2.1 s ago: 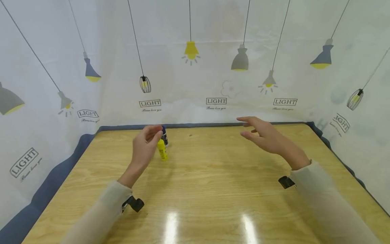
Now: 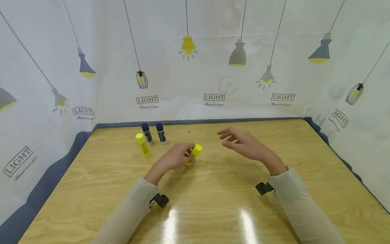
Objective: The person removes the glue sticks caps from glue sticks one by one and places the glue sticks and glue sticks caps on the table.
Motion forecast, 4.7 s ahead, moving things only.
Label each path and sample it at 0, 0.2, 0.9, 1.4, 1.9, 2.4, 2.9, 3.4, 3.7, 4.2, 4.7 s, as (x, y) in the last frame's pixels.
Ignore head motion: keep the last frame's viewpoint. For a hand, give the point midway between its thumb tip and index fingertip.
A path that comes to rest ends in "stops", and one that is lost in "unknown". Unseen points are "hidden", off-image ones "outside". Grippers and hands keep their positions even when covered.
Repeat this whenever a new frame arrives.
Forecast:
yellow glue stick: (194, 154) (194, 154) (199, 158) (203, 162) (206, 164) stops
left hand: (198, 155) (198, 155) (201, 159) (206, 164) (208, 166) stops
right hand: (219, 138) (219, 139) (215, 144) (210, 151) (208, 156) (210, 157) stops

